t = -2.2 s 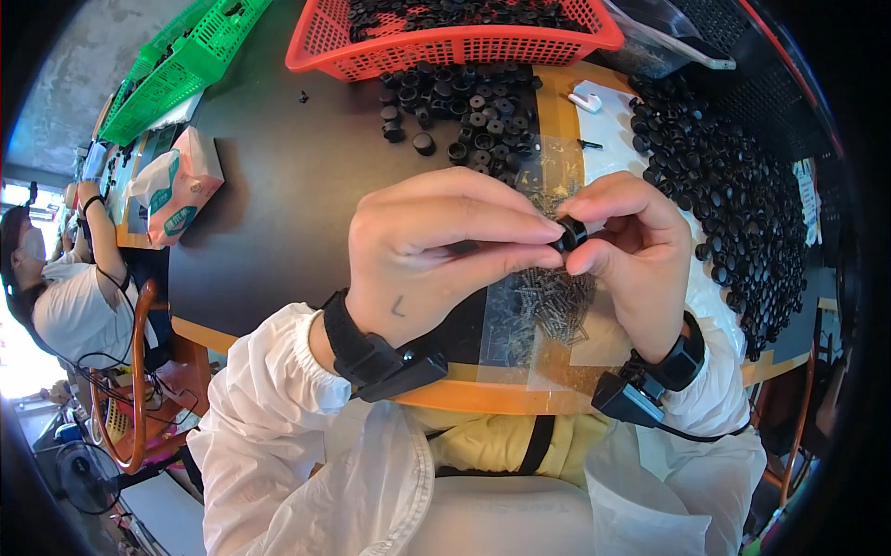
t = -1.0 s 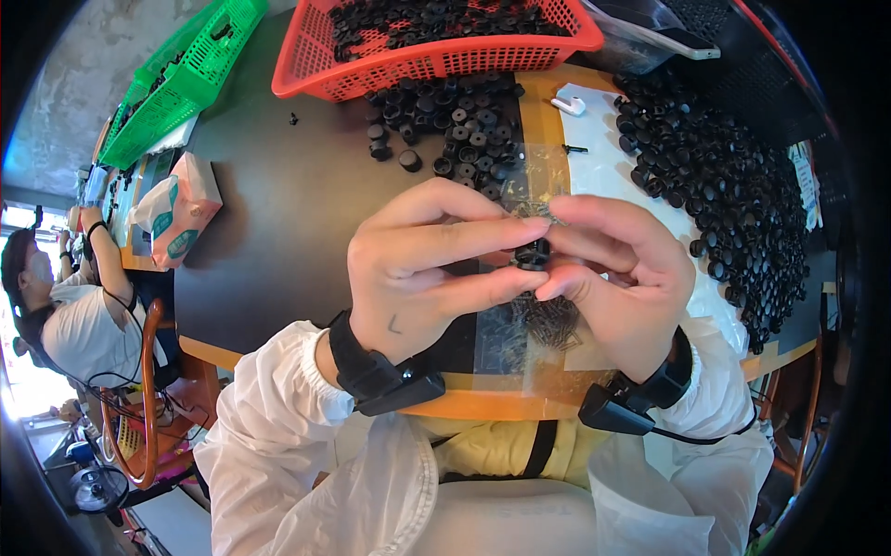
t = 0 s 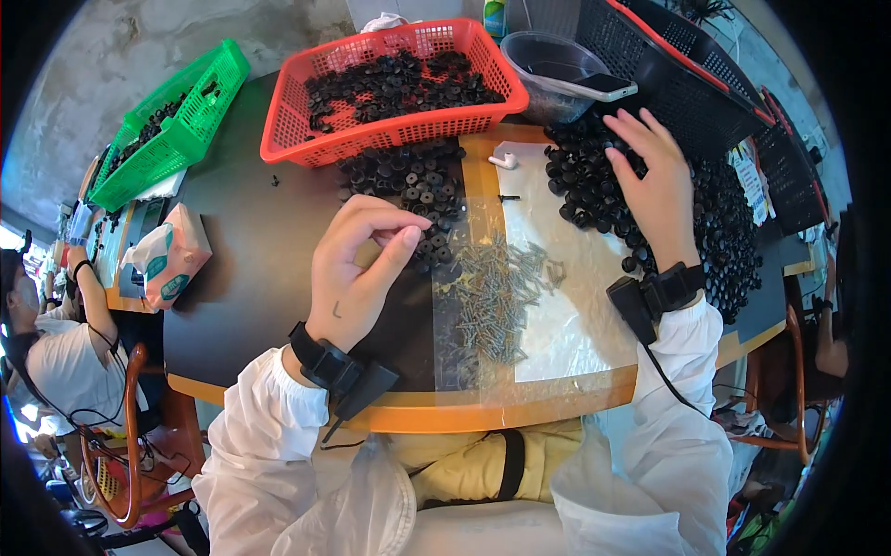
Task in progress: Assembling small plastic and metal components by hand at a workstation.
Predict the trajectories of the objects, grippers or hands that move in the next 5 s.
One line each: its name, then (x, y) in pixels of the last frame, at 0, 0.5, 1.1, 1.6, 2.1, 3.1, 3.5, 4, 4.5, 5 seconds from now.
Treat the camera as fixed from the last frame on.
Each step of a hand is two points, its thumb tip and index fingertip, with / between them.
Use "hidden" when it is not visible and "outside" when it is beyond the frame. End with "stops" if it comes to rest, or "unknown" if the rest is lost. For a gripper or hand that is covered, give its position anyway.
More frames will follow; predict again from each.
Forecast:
small black plastic cap: hidden hidden hidden (479, 239) (495, 220) (471, 258) (473, 251) (477, 255) (464, 269) (463, 269)
left hand: (408, 234)/(417, 222) (419, 279)/(422, 250) (416, 278)/(415, 256) (438, 296)/(447, 277) (434, 301)/(444, 282) (435, 262)/(438, 248) (439, 269)/(446, 250) (440, 266)/(440, 248) (445, 271)/(445, 254) (434, 274)/(436, 261)
right hand: (615, 147)/(612, 118) (506, 221)/(495, 203) (468, 274)/(460, 250) (481, 252)/(479, 224) (501, 235)/(501, 196) (481, 274)/(474, 236) (483, 266)/(471, 238) (491, 268)/(474, 246) (474, 286)/(470, 236) (475, 281)/(463, 249)

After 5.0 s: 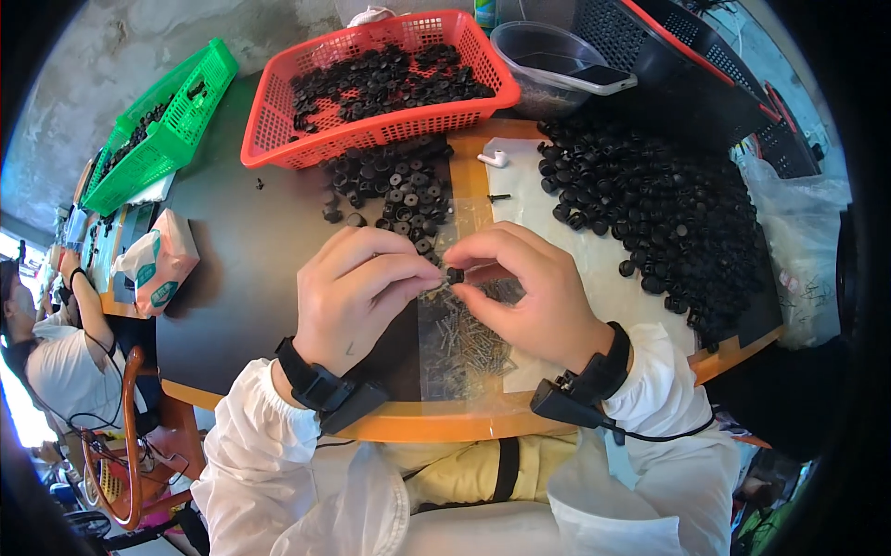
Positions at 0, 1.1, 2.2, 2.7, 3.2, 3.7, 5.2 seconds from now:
small black plastic cap: (455, 275) (467, 287) (485, 241) (487, 244) (485, 245) (476, 254) (467, 280)
small metal nail: (444, 278) (460, 291) (483, 241) (484, 245) (481, 247) (460, 255) hidden
round black plastic socket: hidden hidden hidden hidden (367, 262) (438, 258) (453, 281)
left hand: (425, 279)/(426, 267) (444, 299)/(445, 286) (365, 193)/(377, 172) (380, 287)/(369, 251) (371, 276)/(363, 249) (432, 275)/(428, 241) (445, 295)/(447, 261)
right hand: (468, 287)/(455, 255) (471, 292)/(455, 276) (502, 233)/(476, 230) (500, 236)/(477, 235) (498, 238)/(476, 235) (481, 268)/(474, 238) (467, 298)/(474, 269)

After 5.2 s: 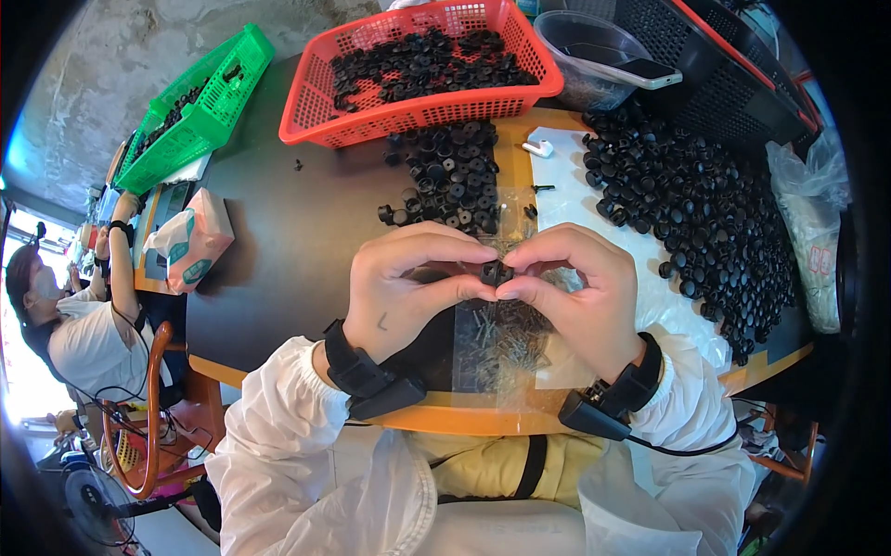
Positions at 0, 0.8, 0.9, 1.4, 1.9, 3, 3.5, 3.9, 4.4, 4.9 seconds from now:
small black plastic cap: (505, 272) (500, 274) (507, 276) (503, 292) (498, 304) hidden (521, 313) hidden hidden hidden
round black plastic socket: (491, 272) (489, 274) (492, 278) (492, 289) (488, 302) hidden (512, 313) hidden hidden hidden
left hand: (482, 286)/(486, 251) (489, 289)/(487, 254) (490, 291)/(488, 256) (489, 297)/(498, 270) (494, 312)/(501, 284) (501, 371)/(505, 336) (487, 346)/(484, 294) (466, 281)/(475, 273) (449, 267)/(451, 258) (466, 320)/(472, 305)
right hand: (505, 290)/(514, 261) (511, 293)/(504, 258) (509, 291)/(497, 248) (496, 304)/(479, 280) (496, 312)/(478, 294) (483, 370)/(493, 363) (513, 317)/(524, 298) (677, 145)/(678, 120) (544, 208)/(535, 190) (508, 267)/(499, 253)

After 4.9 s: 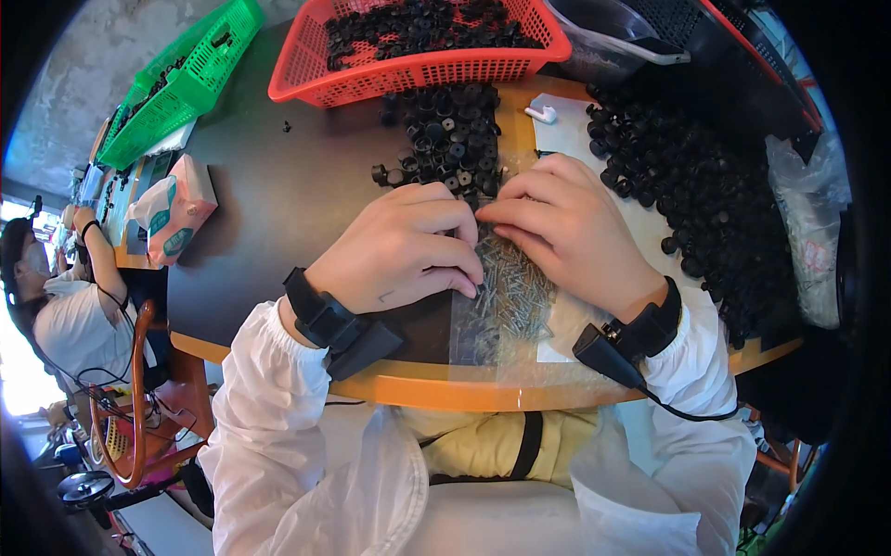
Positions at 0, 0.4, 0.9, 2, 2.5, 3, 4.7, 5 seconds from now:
small black plastic cap: hidden hidden (488, 191) (490, 202) (490, 220) (486, 222) (493, 209) (492, 209)
left hand: (463, 288)/(470, 272) (465, 281)/(470, 267) (437, 183)/(446, 160) (461, 209)/(455, 189) (457, 221)/(451, 209) (460, 226)/(454, 212) (479, 234)/(475, 188) (479, 235)/(474, 189)
right hand: (509, 233)/(500, 218) (517, 203)/(509, 185) (506, 201)/(506, 178) (498, 221)/(490, 189) (493, 239)/(487, 208) (493, 239)/(489, 207) (505, 222)/(505, 187) (505, 225)/(505, 192)

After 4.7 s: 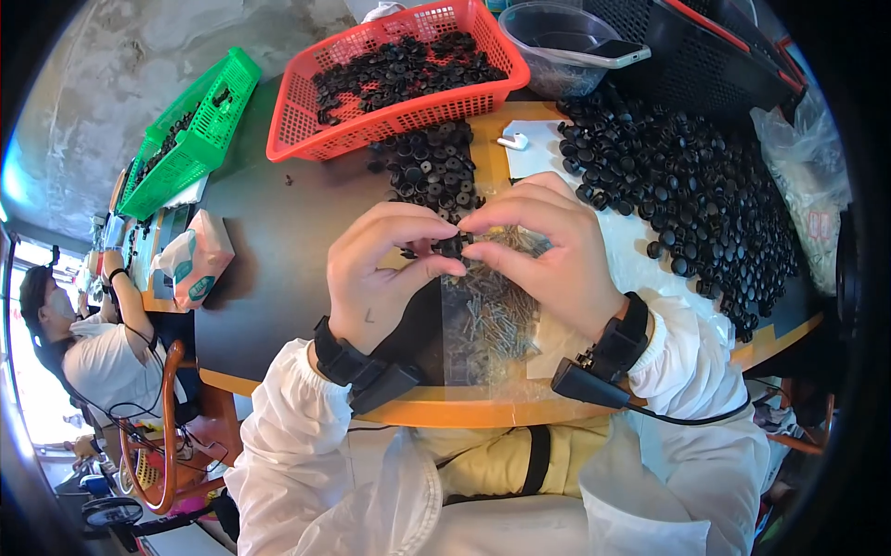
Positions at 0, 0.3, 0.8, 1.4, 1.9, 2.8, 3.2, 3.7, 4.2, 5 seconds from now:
small black plastic cap: (465, 242) (465, 241) (465, 245) (472, 259) (463, 257) (473, 288) hidden hidden hidden hidden
round black plastic socket: (450, 247) (452, 244) (451, 246) (458, 259) (450, 256) (466, 291) hidden hidden hidden hidden
left hand: (460, 265)/(447, 225) (460, 266)/(446, 225) (459, 262)/(444, 225) (459, 274)/(445, 243) (458, 272)/(437, 240) (462, 285)/(465, 278) (447, 255)/(439, 227) (458, 297)/(462, 283) (462, 309)/(462, 296) (463, 287)/(465, 276)
right hand: (479, 251)/(473, 221) (480, 254)/(474, 224) (478, 256)/(473, 227) (475, 272)/(480, 247) (473, 271)/(462, 244) (473, 301)/(453, 280) (583, 142)/(579, 115) (504, 213)/(506, 188) (509, 224)/(505, 199) (500, 232)/(498, 210)

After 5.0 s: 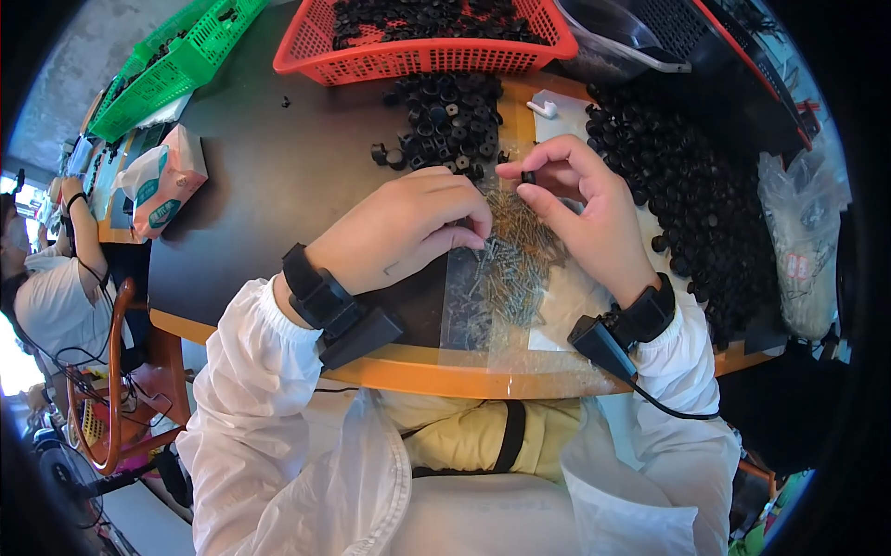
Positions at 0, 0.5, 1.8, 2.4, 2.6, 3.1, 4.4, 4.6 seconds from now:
small black plastic cap: (528, 178) (517, 208) (514, 223) (532, 188) (525, 188) (511, 205) (533, 169) (526, 176)
small metal nail: hidden (494, 209) (491, 223) (482, 175) (498, 181) (502, 204) (526, 170) (514, 173)
round black plastic socket: hidden hidden hidden hidden hidden hidden (410, 145) (434, 142)
left hand: (473, 243)/(478, 231) (473, 213)/(482, 192) (473, 198)/(489, 164) (468, 184)/(474, 165) (484, 203)/(484, 164) (490, 218)/(480, 161) (402, 160)/(404, 135) (432, 160)/(429, 128)
right hand: (524, 193)/(526, 170) (507, 228)/(503, 202) (504, 237)/(502, 217) (524, 207)/(507, 173) (529, 201)/(513, 163) (524, 215)/(514, 184) (546, 180)/(534, 156) (529, 192)/(527, 163)

